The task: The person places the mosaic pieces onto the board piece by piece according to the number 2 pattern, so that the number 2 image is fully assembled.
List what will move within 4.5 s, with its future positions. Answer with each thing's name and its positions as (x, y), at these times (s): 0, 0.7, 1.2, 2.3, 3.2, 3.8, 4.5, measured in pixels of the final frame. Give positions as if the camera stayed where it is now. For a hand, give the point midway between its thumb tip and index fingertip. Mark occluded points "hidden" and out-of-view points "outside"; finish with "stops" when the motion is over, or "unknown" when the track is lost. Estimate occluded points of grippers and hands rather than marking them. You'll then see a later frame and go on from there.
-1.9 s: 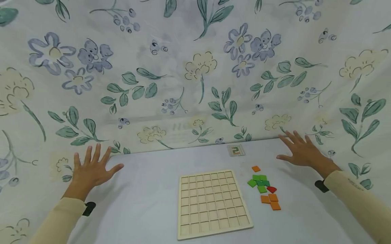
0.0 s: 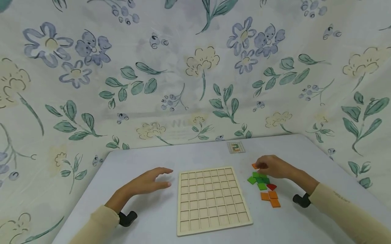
dark green rounded mosaic tile: (260, 180) (260, 180) (260, 180) (259, 180) (254, 175) (246, 174) (232, 171)
left hand: (163, 175) (172, 180) (173, 187) unknown
right hand: (245, 169) (249, 173) (249, 180) (247, 182) (244, 177) (234, 175) (221, 172)

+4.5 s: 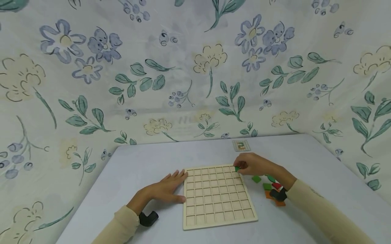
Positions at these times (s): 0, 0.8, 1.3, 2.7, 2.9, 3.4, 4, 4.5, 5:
dark green rounded mosaic tile: (237, 169) (223, 169) (219, 172) (219, 175) stops
right hand: (226, 169) (212, 169) (208, 172) (208, 175) (208, 175) (209, 176) (210, 176) (210, 175) (210, 172)

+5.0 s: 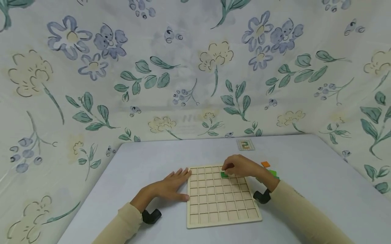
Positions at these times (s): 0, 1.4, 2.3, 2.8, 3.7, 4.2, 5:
right hand: (214, 171) (260, 166) (260, 172) (259, 172) (258, 172) stops

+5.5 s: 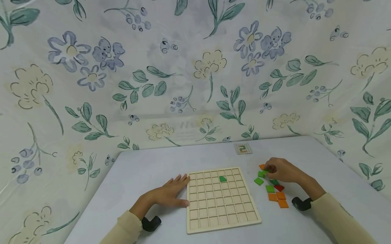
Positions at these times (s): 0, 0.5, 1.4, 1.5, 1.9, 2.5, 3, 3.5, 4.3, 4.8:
light green square mosaic tile: (265, 173) (263, 172) (251, 170) (249, 171) (237, 170) (223, 172) (215, 175) (214, 177) stops
right hand: (253, 173) (251, 172) (239, 171) (237, 171) (226, 172) (213, 174) (204, 176) (202, 179) stops

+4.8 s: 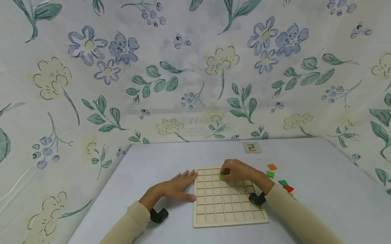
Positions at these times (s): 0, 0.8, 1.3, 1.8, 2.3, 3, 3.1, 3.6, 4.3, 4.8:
right hand: (211, 177) (211, 178) (211, 178) (221, 166) (245, 159) (260, 163) (260, 163) (259, 167) stops

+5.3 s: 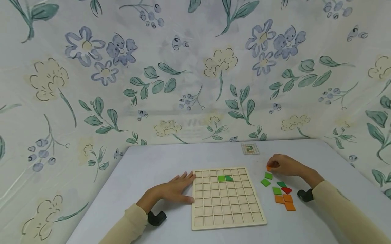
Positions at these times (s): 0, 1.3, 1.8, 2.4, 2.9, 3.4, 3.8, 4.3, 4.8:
orange square mosaic tile: (269, 168) (254, 166) (239, 168) (223, 170) (215, 174) (213, 176) (213, 178) stops
right hand: (257, 169) (242, 167) (229, 169) (212, 171) (205, 174) (202, 177) stops

